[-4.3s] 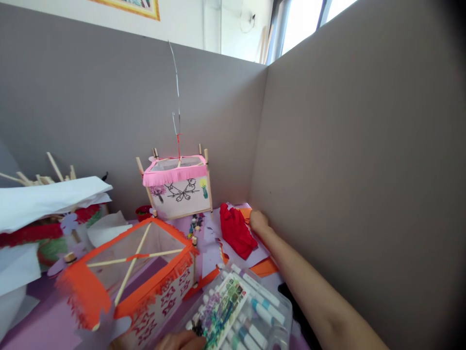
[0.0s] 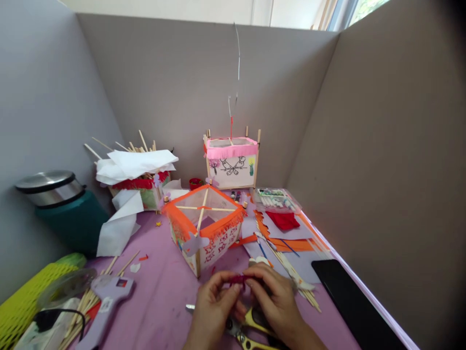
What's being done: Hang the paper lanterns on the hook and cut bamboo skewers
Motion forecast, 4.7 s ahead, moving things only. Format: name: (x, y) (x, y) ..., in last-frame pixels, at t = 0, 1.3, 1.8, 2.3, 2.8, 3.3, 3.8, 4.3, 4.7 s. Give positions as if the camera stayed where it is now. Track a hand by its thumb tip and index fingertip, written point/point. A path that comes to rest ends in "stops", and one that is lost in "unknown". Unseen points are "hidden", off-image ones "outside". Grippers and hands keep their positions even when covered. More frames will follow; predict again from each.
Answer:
magenta string: (238, 280) (244, 284) stops
left hand: (244, 283)/(240, 280) (245, 283)/(244, 294) (248, 292)/(247, 304) (248, 289)/(247, 295) (245, 291)/(247, 294) (241, 294)/(246, 289) (245, 291)/(248, 290) (240, 295)/(246, 294) (242, 299)/(249, 296)
right hand: (252, 282)/(244, 280) (252, 285)/(247, 280) (252, 289)/(249, 293) (252, 286)/(254, 292) (252, 290)/(249, 290) (252, 291)/(250, 289) (254, 290)/(250, 291) (251, 291)/(248, 289) (253, 289)/(251, 295)

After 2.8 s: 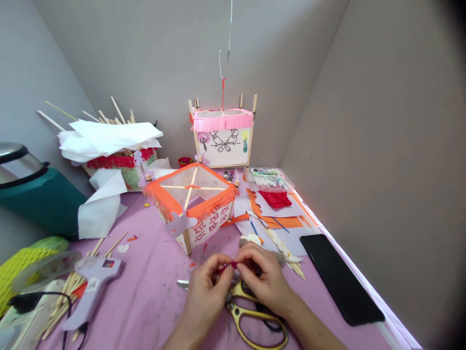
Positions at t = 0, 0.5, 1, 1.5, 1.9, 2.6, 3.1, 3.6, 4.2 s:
magenta string: (233, 264) (233, 263) (236, 263) (234, 261) (235, 262) (232, 255) (235, 260) stops
right hand: (241, 265)/(238, 266) (241, 266)/(239, 265) (243, 265)/(239, 266) (240, 266)/(237, 265) (242, 264)/(240, 269) (248, 255)/(246, 255) (244, 264)/(239, 252) (245, 259)/(242, 265) (241, 263)/(235, 261)

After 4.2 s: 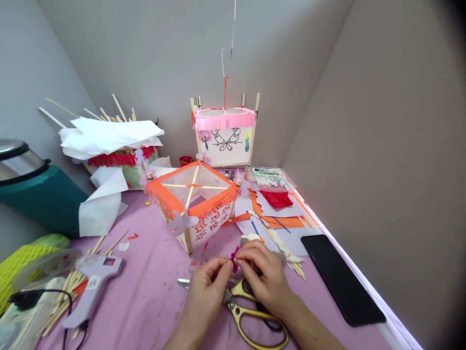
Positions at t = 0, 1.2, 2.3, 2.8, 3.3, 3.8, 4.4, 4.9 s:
magenta string: (234, 259) (236, 261) (236, 258) (236, 257) (235, 263) (238, 269) (235, 263) (236, 264)
left hand: (234, 262)/(237, 272) (230, 273)/(235, 271) (233, 272)/(238, 266) (230, 273)/(235, 270) (231, 275)/(235, 275) (234, 268)/(235, 269) (232, 273)/(236, 272) (234, 271)/(239, 261)
right hand: (242, 262)/(236, 260) (243, 264)/(242, 269) (244, 266)/(242, 270) (243, 266)/(242, 269) (241, 269)/(242, 275) (242, 268)/(243, 271) (243, 270)/(244, 275) (243, 265)/(244, 269)

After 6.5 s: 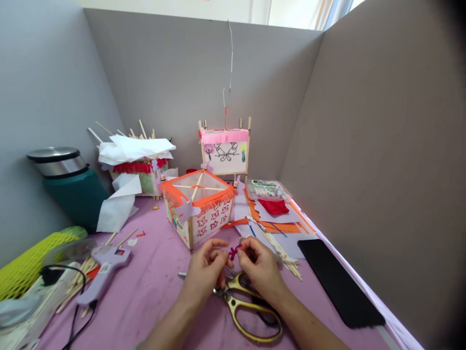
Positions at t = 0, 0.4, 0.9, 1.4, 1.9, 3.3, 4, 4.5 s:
magenta string: (234, 252) (231, 255) (230, 240) (230, 239) (228, 239) (229, 250) stops
left hand: (230, 250)/(229, 247) (228, 258)/(233, 258) (226, 235)/(226, 234) (230, 245)/(232, 245) (229, 238)/(227, 244) (229, 240)/(226, 244) stops
right hand: (240, 251)/(241, 255) (237, 255)/(238, 259) (235, 236)/(238, 238) (235, 242)/(236, 244) (233, 240)/(233, 242) (233, 240)/(231, 240) (238, 239)/(237, 243) (233, 238)/(235, 242)

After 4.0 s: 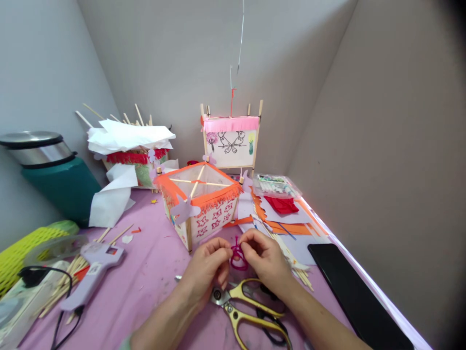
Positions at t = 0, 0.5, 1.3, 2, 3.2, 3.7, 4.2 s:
magenta string: (237, 256) (234, 256) (241, 241) (240, 237) (233, 257) (230, 259) (233, 249)
left hand: (233, 250)/(231, 251) (231, 247)/(229, 250) (229, 243)/(229, 244) (233, 245)/(230, 231) (228, 258)/(233, 231) (227, 258)/(232, 236) (230, 244)/(229, 240)
right hand: (243, 244)/(241, 248) (238, 243)/(240, 247) (254, 228)/(250, 239) (258, 228)/(256, 222) (239, 251)/(235, 249) (235, 258)/(223, 252) (239, 246)/(238, 260)

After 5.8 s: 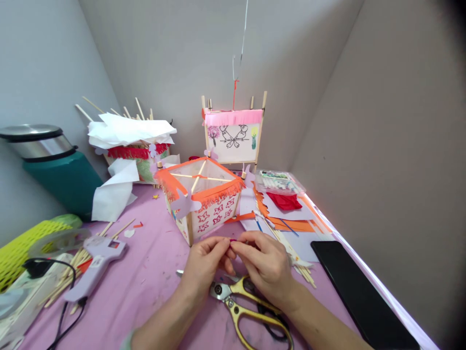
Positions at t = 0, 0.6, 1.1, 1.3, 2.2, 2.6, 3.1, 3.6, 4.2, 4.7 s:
magenta string: (232, 241) (231, 243) (232, 244) (233, 246) (232, 250) (235, 250) (235, 258) (233, 259) (234, 252) (233, 250)
left hand: (231, 238)/(235, 251) (229, 237)/(232, 243) (231, 237)/(232, 248) (232, 238)/(233, 248) (235, 247)/(231, 250) (236, 252)/(231, 257) (237, 259)/(235, 264) (237, 260)/(232, 261) (239, 253)/(232, 256) (235, 247)/(234, 252)
right hand: (243, 251)/(231, 248) (243, 248)/(234, 245) (239, 244)/(237, 251) (238, 245)/(238, 252) (237, 245)/(237, 251) (236, 252)/(240, 255) (235, 262)/(239, 258) (234, 262)/(238, 260) (239, 256)/(240, 260) (238, 252)/(237, 253)

